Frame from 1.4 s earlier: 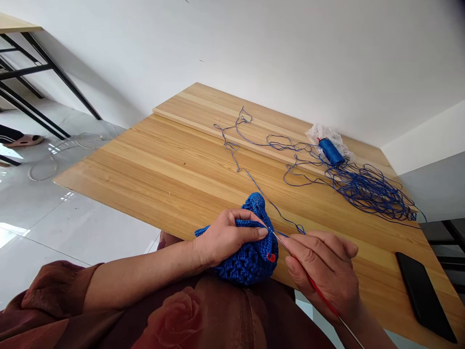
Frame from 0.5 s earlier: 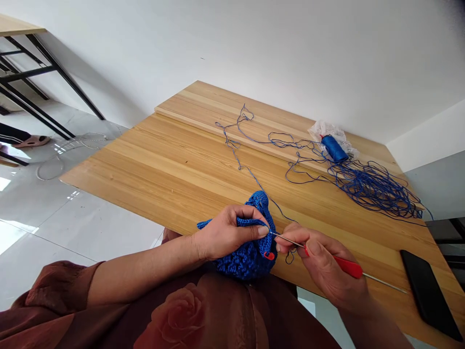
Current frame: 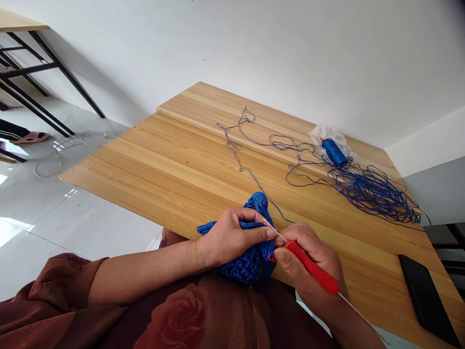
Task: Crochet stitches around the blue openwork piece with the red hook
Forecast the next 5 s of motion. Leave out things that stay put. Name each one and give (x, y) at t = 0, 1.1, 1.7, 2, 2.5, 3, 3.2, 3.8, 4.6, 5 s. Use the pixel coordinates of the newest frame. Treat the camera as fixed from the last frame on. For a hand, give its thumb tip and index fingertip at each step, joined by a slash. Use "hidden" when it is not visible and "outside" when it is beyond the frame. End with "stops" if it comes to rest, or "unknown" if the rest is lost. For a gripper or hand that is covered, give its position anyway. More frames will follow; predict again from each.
blue openwork crochet piece: (250, 250) (251, 251) (251, 247) (251, 245) (251, 242) (256, 242) stops
red-handled crochet hook: (314, 269) (317, 275) (334, 266) (334, 270) (336, 271) (344, 265) (346, 264) (349, 266) (339, 284) (316, 280)
left hand: (285, 236)/(273, 237) (278, 235)/(272, 227) (275, 232)/(271, 229) (275, 231)/(270, 228) (273, 227)/(268, 224) (276, 229)/(271, 225) (279, 228)/(274, 225) (281, 228)/(274, 227) (280, 229)/(275, 226) (285, 233)/(278, 228)
right hand: (275, 248)/(278, 250) (283, 242)/(282, 242) (293, 240)/(284, 238) (292, 237)/(285, 234) (293, 235)/(286, 231) (297, 236)/(290, 232) (298, 236)/(291, 234) (299, 236)/(292, 233) (292, 239)/(286, 235) (279, 240)/(286, 227)

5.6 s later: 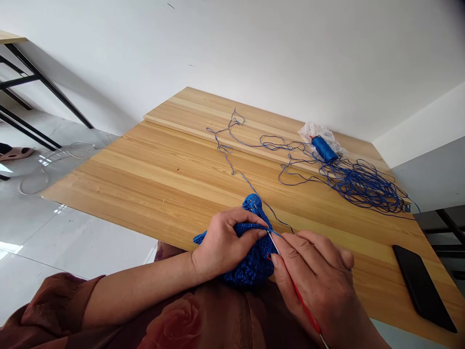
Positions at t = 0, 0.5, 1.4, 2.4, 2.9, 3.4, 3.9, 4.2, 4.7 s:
blue openwork crochet piece: (249, 252) (245, 260) (248, 255) (245, 255) (241, 259) (240, 259) (238, 262) (237, 264) (242, 259)
red-handled crochet hook: (302, 299) (343, 269) (305, 285) (327, 299) (340, 303) (340, 301) (342, 308) (339, 292) (318, 288)
left hand: (268, 229)/(268, 227) (274, 253)/(271, 249) (269, 237)/(266, 235) (274, 245)/(267, 243) (268, 257)/(264, 253) (268, 256)/(264, 254) (265, 262)/(262, 258) (264, 263)/(261, 260) (271, 251)/(265, 248)
right hand: (277, 259)/(271, 239) (308, 257)/(283, 260) (280, 248)/(271, 237) (291, 261)/(277, 246) (294, 276)/(270, 257) (291, 268)/(268, 254) (289, 277)/(265, 260) (294, 274)/(268, 268) (277, 253)/(268, 240)

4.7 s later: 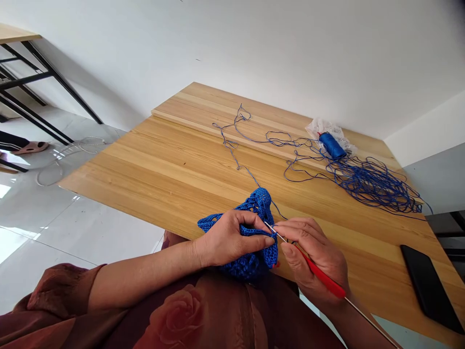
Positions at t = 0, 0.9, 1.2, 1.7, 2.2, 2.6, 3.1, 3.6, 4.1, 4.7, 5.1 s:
red-handled crochet hook: (323, 277) (340, 251) (343, 263) (341, 278) (298, 276) (304, 281) (343, 264) (309, 278) (313, 273) (309, 278) (329, 287)
left hand: (276, 241)/(271, 239) (271, 235)/(268, 236) (271, 236)/(267, 237) (272, 237)/(266, 235) (272, 235)/(268, 231) (271, 232)/(265, 229) (271, 247)/(271, 244) (276, 235)/(268, 231) (274, 236)/(273, 231) (276, 233)/(269, 232) (271, 236)/(267, 234)
right hand: (282, 244)/(274, 232) (302, 246)/(284, 240) (297, 254)/(280, 244) (287, 244)/(274, 240) (267, 242)/(266, 228) (276, 248)/(275, 234) (295, 249)/(279, 255) (281, 244)/(275, 234) (279, 241)/(279, 229) (284, 236)/(280, 237) (289, 253)/(276, 239)

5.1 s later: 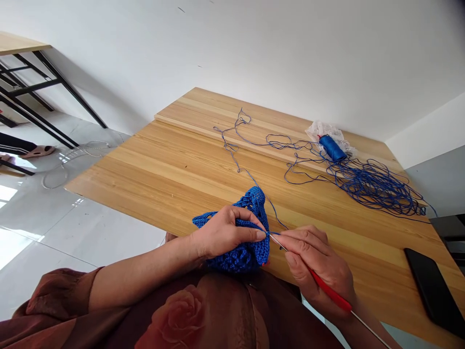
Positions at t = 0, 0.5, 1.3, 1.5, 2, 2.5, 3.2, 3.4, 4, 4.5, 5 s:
blue openwork crochet piece: (242, 245) (241, 250) (245, 246) (245, 246) (246, 247) (246, 249) (243, 245) (245, 245) (241, 232) (246, 255) (248, 250)
red-handled crochet hook: (327, 288) (341, 275) (333, 258) (332, 246) (335, 248) (341, 259) (306, 279) (303, 285) (338, 298) (330, 265) (310, 280)
left hand: (270, 237)/(266, 235) (267, 244)/(265, 243) (270, 233)/(266, 236) (273, 232)/(266, 237) (271, 236)/(264, 235) (269, 235)/(265, 237) (273, 234)/(269, 232) (274, 238)/(269, 236) (268, 235)/(269, 235) (276, 252)/(271, 248) (277, 238)/(270, 234)
right hand: (288, 255)/(275, 240) (297, 255)/(273, 252) (294, 240)/(279, 239) (297, 240)/(280, 239) (299, 236)/(281, 236) (287, 251)/(276, 243) (269, 246)/(274, 231) (266, 252)/(270, 223) (292, 261)/(273, 240) (296, 255)/(283, 261) (286, 242)/(277, 234)

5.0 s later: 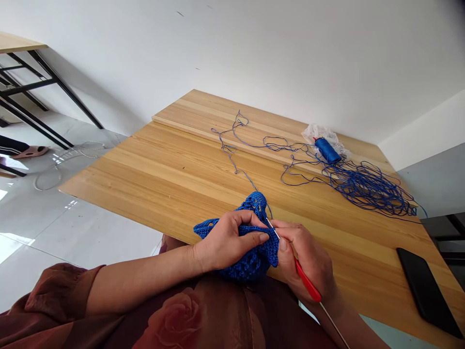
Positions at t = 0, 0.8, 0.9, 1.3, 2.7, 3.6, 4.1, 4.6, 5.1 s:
blue openwork crochet piece: (245, 250) (241, 246) (241, 247) (240, 244) (241, 247) (239, 246) (235, 237) (235, 232) (241, 247)
red-handled crochet hook: (304, 278) (297, 277) (304, 281) (309, 281) (326, 266) (323, 274) (294, 288) (312, 297) (319, 276)
left hand: (273, 238)/(266, 235) (273, 236)/(270, 235) (273, 236)/(268, 233) (270, 233)/(265, 231) (265, 236)/(261, 234) (263, 234)/(260, 237) (269, 239)/(266, 239) (264, 232)/(266, 234) (272, 242)/(266, 239)
right hand: (282, 242)/(273, 234) (273, 247)/(274, 241) (281, 245)/(275, 240) (283, 243)/(273, 236) (290, 240)/(275, 237) (278, 243)/(268, 239) (258, 255)/(259, 228) (279, 257)/(265, 240) (279, 256)/(272, 250)

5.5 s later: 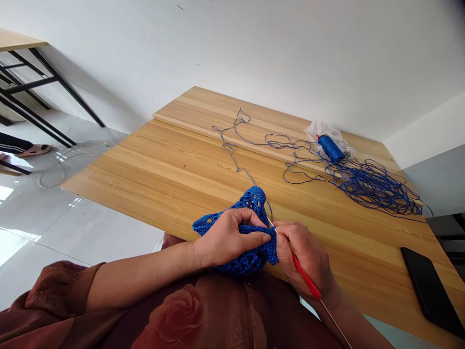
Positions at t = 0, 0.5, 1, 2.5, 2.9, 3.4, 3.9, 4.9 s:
red-handled crochet hook: (305, 275) (303, 274) (310, 272) (332, 266) (337, 255) (335, 255) (337, 259) (325, 289)
right hand: (280, 238)/(271, 234) (270, 244)/(274, 218) (282, 245)/(281, 241) (294, 245)/(278, 241) (298, 248)/(280, 243) (297, 239)/(282, 238) (296, 238)/(279, 235) (280, 246)/(274, 241)

